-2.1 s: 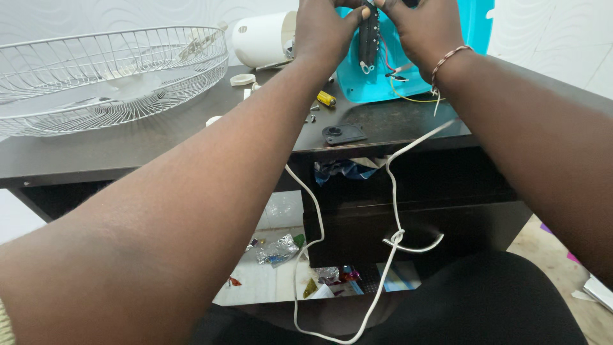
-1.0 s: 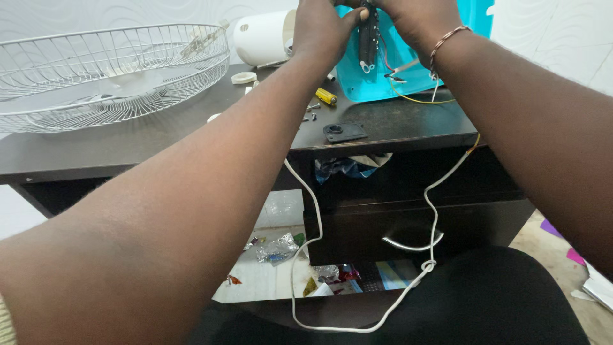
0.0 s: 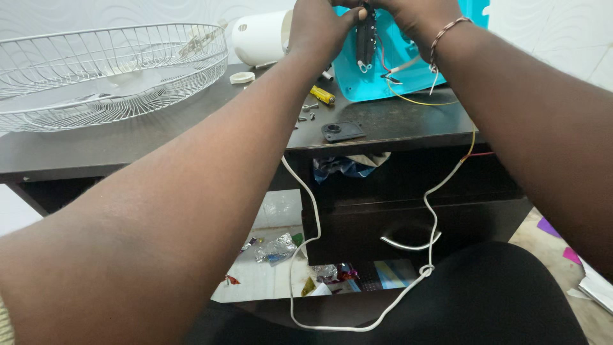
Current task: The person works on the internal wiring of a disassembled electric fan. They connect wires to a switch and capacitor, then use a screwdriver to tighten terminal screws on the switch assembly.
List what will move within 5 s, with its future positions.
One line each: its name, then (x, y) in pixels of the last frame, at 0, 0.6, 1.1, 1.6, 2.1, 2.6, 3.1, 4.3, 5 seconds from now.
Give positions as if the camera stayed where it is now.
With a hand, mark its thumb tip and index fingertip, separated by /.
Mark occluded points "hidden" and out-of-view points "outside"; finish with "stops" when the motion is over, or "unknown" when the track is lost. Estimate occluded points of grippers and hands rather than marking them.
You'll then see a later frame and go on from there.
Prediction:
turquoise plastic fan base: (410, 43) (409, 44) (408, 40) (417, 39) (405, 35) (406, 37) (410, 32) (392, 36) (396, 36)
white cylindrical capacitor: (426, 46) (426, 46) (426, 46) (426, 46) (440, 45) (432, 29) (434, 27) (420, 28) (418, 21)
left hand: (364, 15)/(352, 5) (362, 15)/(351, 4) (362, 13)/(352, 6) (406, 2)/outside (437, 62)/(423, 26) (442, 35)/(410, 10) (437, 37)/(404, 10) (420, 36)/outside (415, 31)/(406, 4)
right hand: (373, 10)/(388, 13) (375, 4)/(384, 6) (437, 18)/(446, 14) (462, 18)/(457, 15) (450, 18)/(448, 20) (445, 3)/(444, 5) outside/(432, 12) outside/(411, 14) (418, 2)/(419, 4)

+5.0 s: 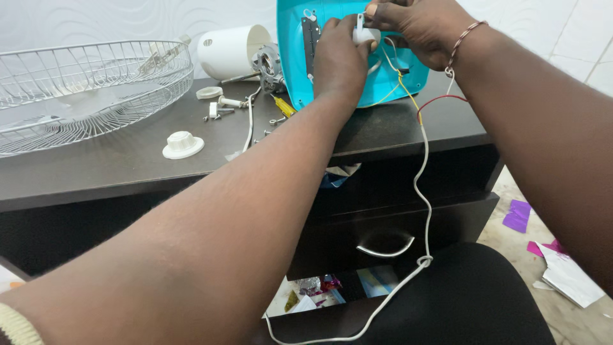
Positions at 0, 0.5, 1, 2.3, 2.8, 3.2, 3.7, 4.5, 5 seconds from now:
turquoise plastic fan base: (352, 48) (354, 46) (356, 46) (356, 44) (361, 39) (359, 41) (360, 35) stops
white cylindrical capacitor: (366, 36) (370, 37) (371, 40) (373, 42) (375, 40) (375, 42) (378, 45) hidden hidden
right hand: (368, 17)/(371, 19) (369, 22)/(375, 25) (373, 25)/(375, 17) (369, 27)/(369, 17) (369, 23)/(368, 18) (375, 12)/outside (277, 115)/(263, 98) (290, 107)/(286, 98) (287, 105)/(284, 97)

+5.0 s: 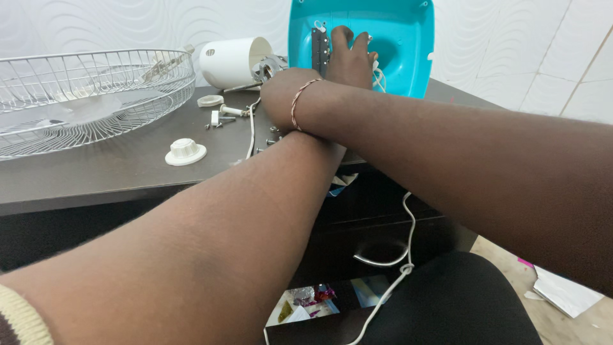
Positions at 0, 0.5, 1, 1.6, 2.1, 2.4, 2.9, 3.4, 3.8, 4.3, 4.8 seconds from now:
yellow screwdriver: hidden hidden hidden (265, 118) (299, 59) (414, 19) (410, 40) (410, 43) (407, 44) (405, 45) (404, 51)
left hand: (373, 53)/(366, 35) (374, 59)/(367, 38) (371, 58)/(365, 40) (371, 58)/(365, 40) (385, 66)/(377, 40) (374, 64)/(363, 41) stops
right hand: (287, 117)/(284, 110) (283, 114)/(283, 110) (282, 112)/(282, 110) (281, 119)/(279, 104) (307, 65)/(315, 47) (413, 26)/(421, 17) (409, 47)/(415, 37) (403, 48)/(413, 37) (399, 51)/(411, 37) (397, 51)/(410, 39) (395, 55)/(410, 48)

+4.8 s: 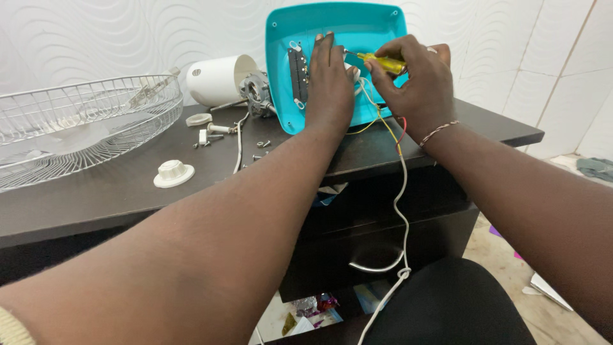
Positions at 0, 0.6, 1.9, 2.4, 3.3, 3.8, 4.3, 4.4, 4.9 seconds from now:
yellow screwdriver: (376, 61) (378, 57) (356, 55) stops
right hand: (368, 66)/(382, 58) (362, 53)/(376, 48) (359, 49)/(381, 57) (361, 47)/(379, 55) (364, 61)/(382, 58) (357, 43)/(378, 50) (355, 45)/(376, 59) (352, 41)/(378, 64) (363, 55)/(384, 61)

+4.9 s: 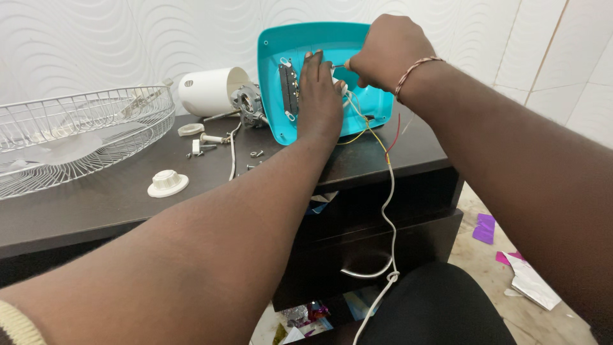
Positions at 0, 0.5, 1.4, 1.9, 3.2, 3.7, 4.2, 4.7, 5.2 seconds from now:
white cylindrical capacitor: (339, 85) (338, 86) (327, 83) stops
right hand: (354, 67)/(374, 73) (354, 66)/(373, 79) (352, 68)/(366, 77) (349, 64)/(358, 63) (344, 70)/(353, 74) (346, 63)/(341, 69) (345, 68)/(357, 69) (349, 60)/(340, 67) (357, 66)/(365, 84)

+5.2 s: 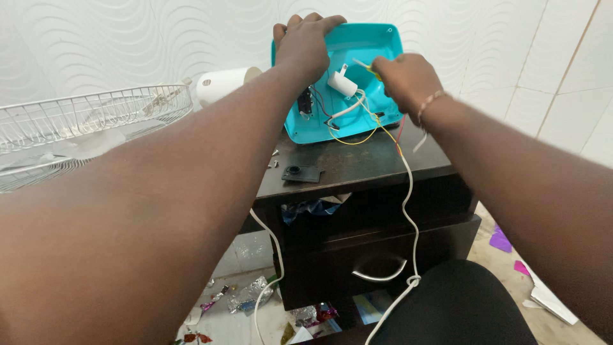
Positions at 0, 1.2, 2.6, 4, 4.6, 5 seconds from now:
yellow screwdriver: (374, 72) (407, 75) (349, 106) (341, 103) (342, 103) (332, 100)
white power cord with colored wires: (413, 281) (413, 281) (413, 277) (416, 276) (418, 274) (429, 269)
left hand: (315, 54)/(343, 21) (338, 101)/(337, 99) (353, 110)/(341, 108) (345, 93)/(340, 96) (345, 91)/(339, 90) (335, 86)/(331, 89)
right hand: (377, 67)/(384, 85) (412, 79)/(395, 82) (384, 102)/(381, 110) (382, 108)/(374, 96) (398, 99)/(395, 76) (405, 88)/(420, 72)

